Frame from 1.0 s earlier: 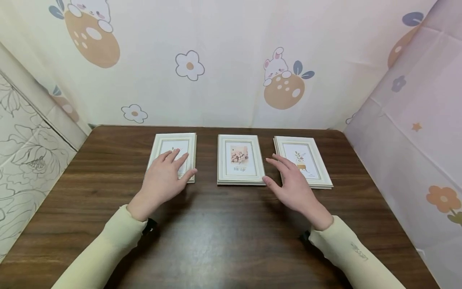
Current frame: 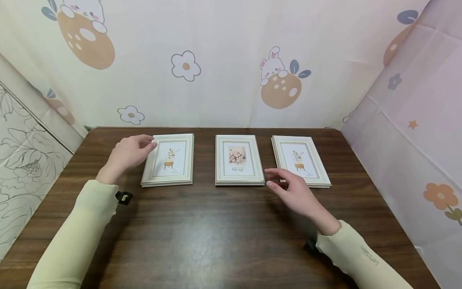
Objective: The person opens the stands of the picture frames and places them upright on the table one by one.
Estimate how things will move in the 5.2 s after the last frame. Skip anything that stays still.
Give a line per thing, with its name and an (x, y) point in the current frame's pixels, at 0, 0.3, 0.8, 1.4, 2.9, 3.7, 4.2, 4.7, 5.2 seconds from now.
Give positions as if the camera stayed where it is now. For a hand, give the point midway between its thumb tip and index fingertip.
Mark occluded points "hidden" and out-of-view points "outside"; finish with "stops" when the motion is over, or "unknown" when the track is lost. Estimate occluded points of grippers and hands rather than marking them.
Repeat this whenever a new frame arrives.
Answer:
left hand: (161, 141) (158, 141) (154, 139) (156, 138) (160, 138) (158, 129) (155, 125) (156, 122) (154, 120)
right hand: (274, 178) (272, 184) (270, 189) (270, 197) (282, 188) (295, 177) (302, 172) (302, 171) (298, 177)

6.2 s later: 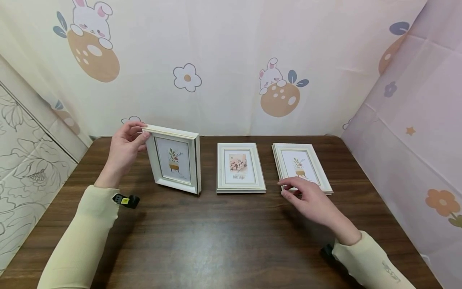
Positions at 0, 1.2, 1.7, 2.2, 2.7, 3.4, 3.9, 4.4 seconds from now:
white picture frame with potted plant print: (173, 161) (189, 170) (195, 176) (196, 182) (200, 187) (202, 191) stops
left hand: (154, 129) (166, 133) (174, 138) (176, 139) (182, 141) (186, 144) stops
right hand: (287, 190) (267, 195) (259, 201) (253, 200) (246, 196) (228, 193) (221, 193) (221, 193)

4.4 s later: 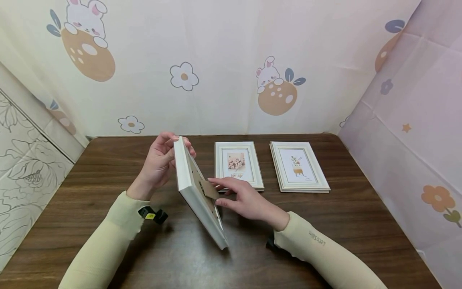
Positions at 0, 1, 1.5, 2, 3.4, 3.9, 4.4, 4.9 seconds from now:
white picture frame with potted plant print: (199, 191) (198, 193) (196, 194) (196, 195) (183, 180) (179, 173) (177, 162) (174, 154)
left hand: (182, 145) (184, 145) (184, 146) (185, 147) (163, 142) (159, 138) (154, 132) (150, 128)
right hand: (219, 192) (226, 191) (231, 190) (230, 191) (253, 192) (261, 188) (270, 181) (284, 171)

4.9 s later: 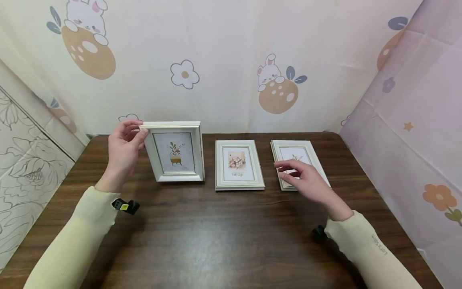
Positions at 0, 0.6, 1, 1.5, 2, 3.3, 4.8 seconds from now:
left hand: (150, 126) (147, 122) (148, 122) (146, 123) (132, 135) (214, 156) (233, 142)
right hand: (285, 170) (292, 167) (292, 169) (292, 171) (297, 170) (298, 182) (282, 198)

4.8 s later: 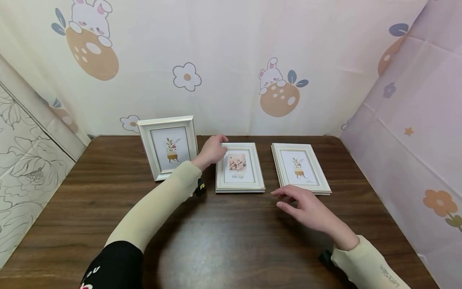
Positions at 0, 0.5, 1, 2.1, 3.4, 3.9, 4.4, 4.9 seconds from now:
left hand: (233, 145) (228, 146) (228, 146) (230, 144) (234, 139) (230, 139) (230, 140) (225, 139)
right hand: (282, 201) (283, 200) (283, 199) (287, 194) (300, 182) (305, 176) (308, 173) (305, 176)

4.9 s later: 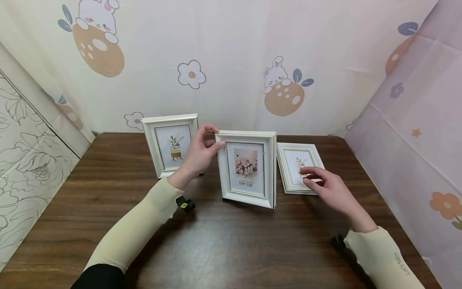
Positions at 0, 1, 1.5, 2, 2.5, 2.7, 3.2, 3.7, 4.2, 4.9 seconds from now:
white picture frame with pink flower print: (247, 169) (234, 179) (228, 187) (220, 192) stops
left hand: (229, 137) (221, 136) (219, 139) stops
right hand: (309, 176) (287, 192) (279, 199) (271, 200) (259, 193) (253, 192) (249, 192) (255, 192) (262, 191) (271, 187)

